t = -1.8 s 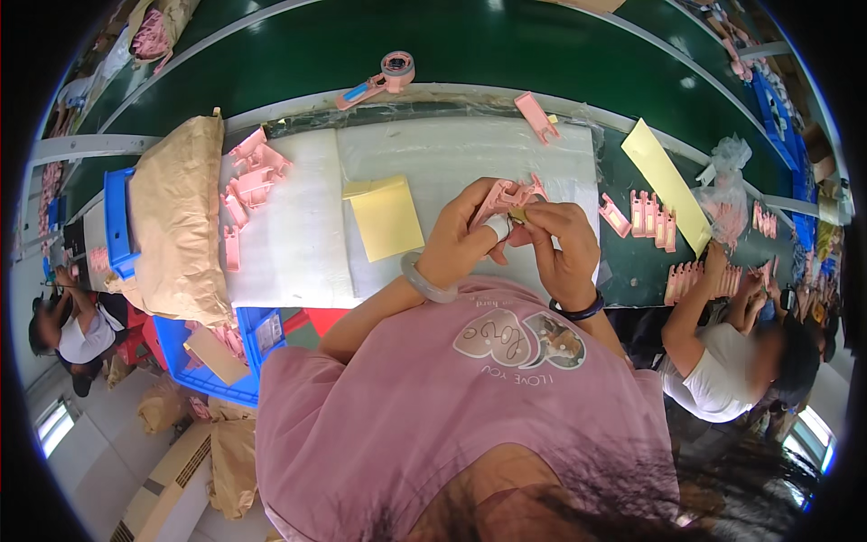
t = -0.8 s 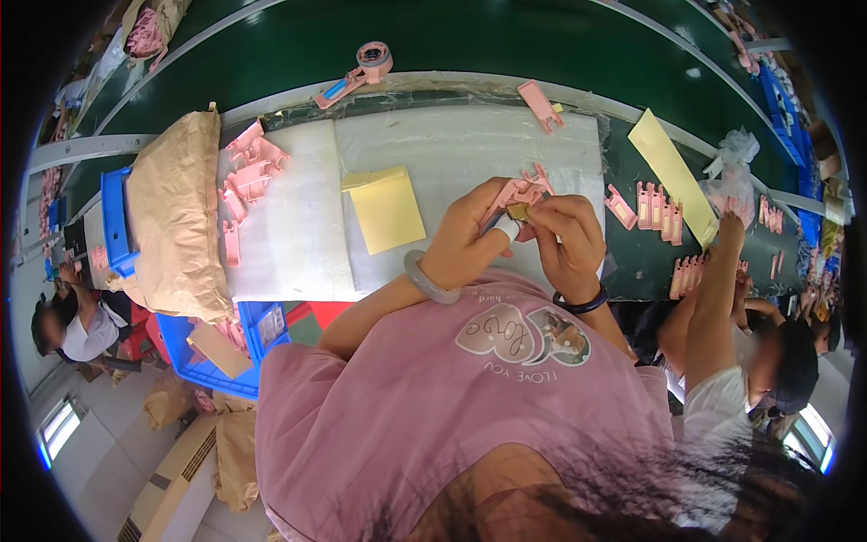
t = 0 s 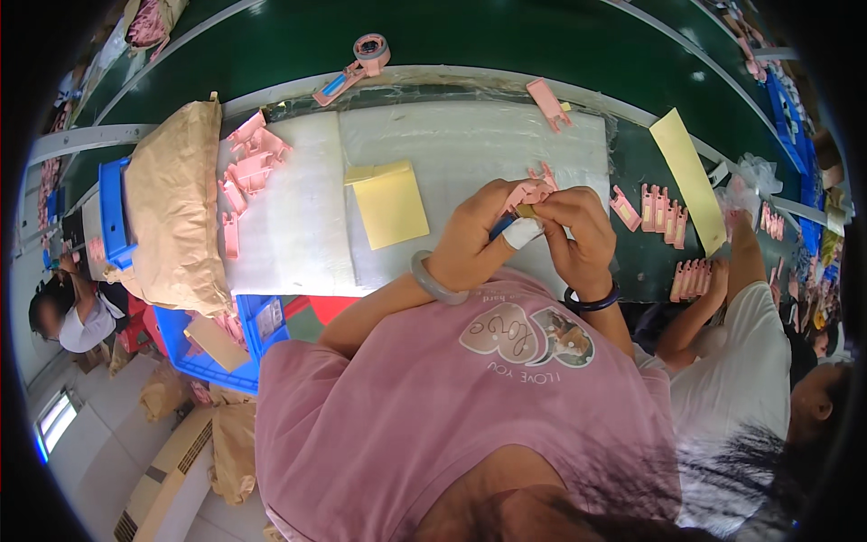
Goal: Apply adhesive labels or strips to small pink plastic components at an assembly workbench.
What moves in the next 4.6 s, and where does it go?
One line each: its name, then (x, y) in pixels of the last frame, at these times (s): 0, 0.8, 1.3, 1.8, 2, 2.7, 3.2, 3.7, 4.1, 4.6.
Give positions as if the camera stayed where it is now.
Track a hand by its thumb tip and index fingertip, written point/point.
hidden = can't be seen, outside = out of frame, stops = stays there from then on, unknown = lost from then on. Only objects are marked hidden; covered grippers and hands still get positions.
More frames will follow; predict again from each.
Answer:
pink mini fan with blue battery: (516, 205) (452, 157) (372, 90) (344, 37) (313, 50) stops
pink mini fan with blue battery: (355, 68) (355, 68) (333, 67) (308, 23) (274, 42) stops
pink plastic cover: (547, 103) (547, 103) (547, 103) (547, 103) (547, 103) (547, 105) (524, 110) (514, 180) stops
pink plastic cover: (545, 175) (545, 175) (545, 175) (545, 175) (545, 175) (545, 191) (548, 187) (535, 188) (530, 188) (533, 181)
left hand: (523, 226)/(538, 185) (458, 159)/(470, 155) (363, 81)/(365, 73) (336, 45)/(324, 39) (394, 106)/(399, 85) (514, 120)/(532, 108) (506, 133)/(517, 109) (493, 209)/(501, 170) (494, 216)/(511, 189) (349, 187)/(345, 157)
right hand: (533, 216)/(538, 205) (508, 195)/(508, 176) (495, 200)/(488, 188) (523, 206)/(519, 193) (565, 213)/(573, 195) (531, 213)/(550, 195) (526, 206)/(552, 194) (527, 206)/(544, 190) (527, 208)/(540, 193) (522, 204)/(524, 190)

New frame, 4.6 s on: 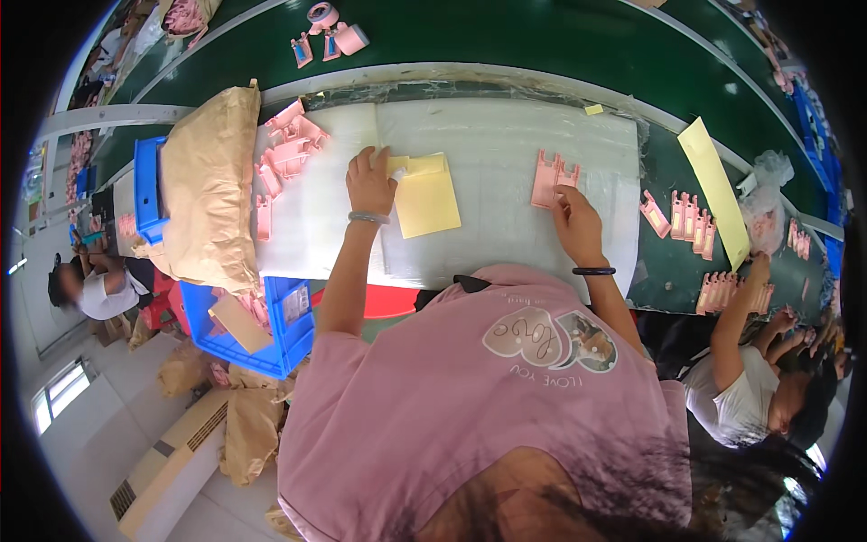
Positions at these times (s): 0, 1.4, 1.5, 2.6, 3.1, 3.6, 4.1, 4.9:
pink plastic cover: (546, 180) (546, 180) (546, 180) (546, 180) (546, 180) (545, 183) (609, 254) (677, 276)
pink plastic cover: (566, 183) (571, 185) (571, 185) (571, 185) (571, 185) (562, 189) (629, 244) (690, 281)
small yellow sticker sheet: (425, 195) (541, 244) (540, 249) (546, 261) (518, 253) (520, 266) (512, 271) (525, 276)
small yellow adhesive strip: hidden (569, 211) (564, 214) (690, 299) stops
small yellow adhesive strip: hidden hidden hidden hidden (558, 198) (545, 186) (608, 259) (657, 282)
left hand: (385, 179)/(382, 149) (535, 204)/(535, 199) (541, 215)/(543, 210) (538, 225)/(547, 217) (505, 225)/(509, 222) (513, 225)/(525, 221) (502, 236)/(513, 229) (520, 245)/(531, 235)
right hand: (555, 205)/(557, 191) (588, 200)/(590, 194) (582, 203)/(584, 197) (561, 229)/(566, 220) (564, 201)/(570, 196) (550, 185)/(558, 161) (615, 259)/(609, 236) (665, 288)/(672, 268)

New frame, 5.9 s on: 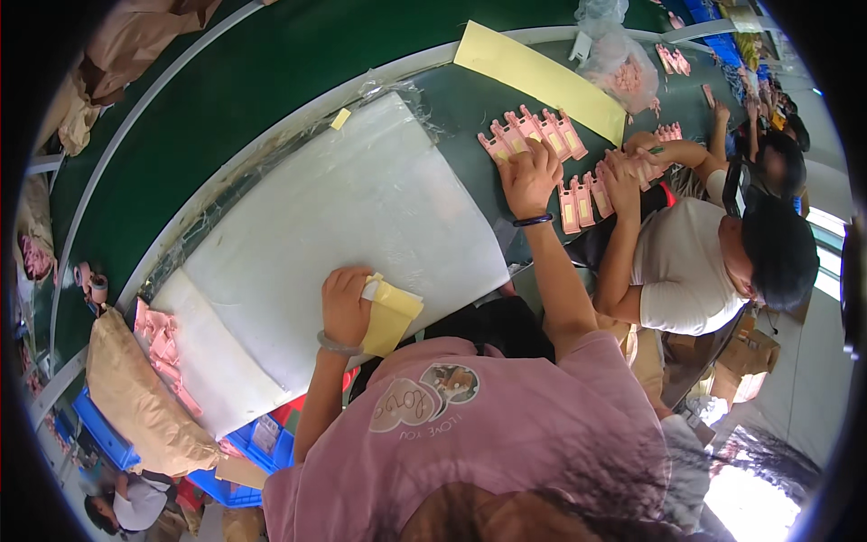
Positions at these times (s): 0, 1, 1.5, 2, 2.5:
small yellow sticker sheet: (389, 316) (345, 271) (351, 257) stops
pink plastic cover with yellow strip: (496, 152) (517, 149) stops
long yellow backing sheet: (542, 79) (542, 79) (532, 85) (594, 37) (651, 73)
clear plastic bag of pink bits: (616, 58) (616, 58) (624, 61) (636, 38) (688, 62)
left hand: (371, 287)/(370, 278) (315, 231)/(298, 214) (301, 240)/(287, 206) (318, 229)/(318, 205) (319, 233)/(327, 202)
right hand: (499, 159)/(514, 157) (419, 228)/(415, 211) (572, 69)/(617, 66) (642, 59)/(648, 68) (697, 64)/(704, 78)

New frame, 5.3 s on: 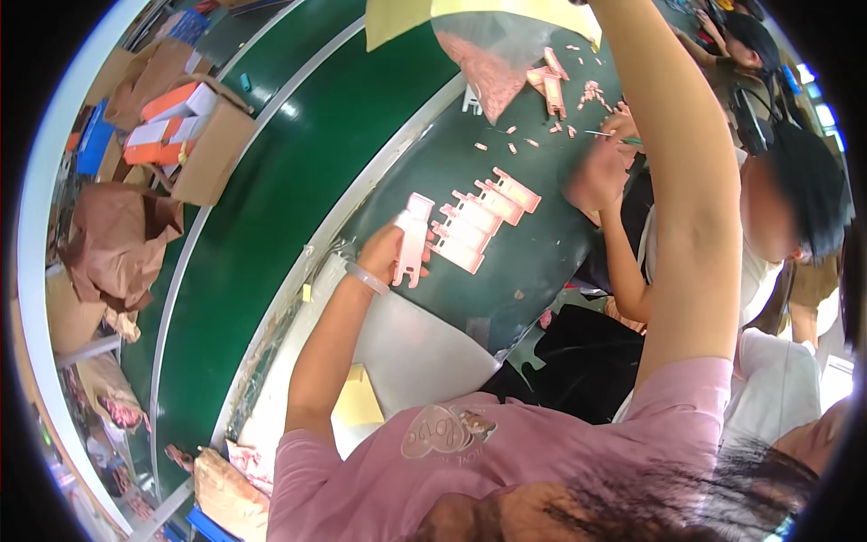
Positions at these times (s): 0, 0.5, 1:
long yellow backing sheet: (474, 11) (549, 6) (536, 69)
clear plastic bag of pink bits: (490, 61) (541, 55) (562, 22)
long pink plastic housing: (412, 240) (409, 274) (403, 284)
left hand: (406, 210)/(428, 221) (414, 258)/(425, 264) (415, 288)/(425, 264)
right hand: (587, 98)/(580, 95) outside (573, 26)/(581, 34)

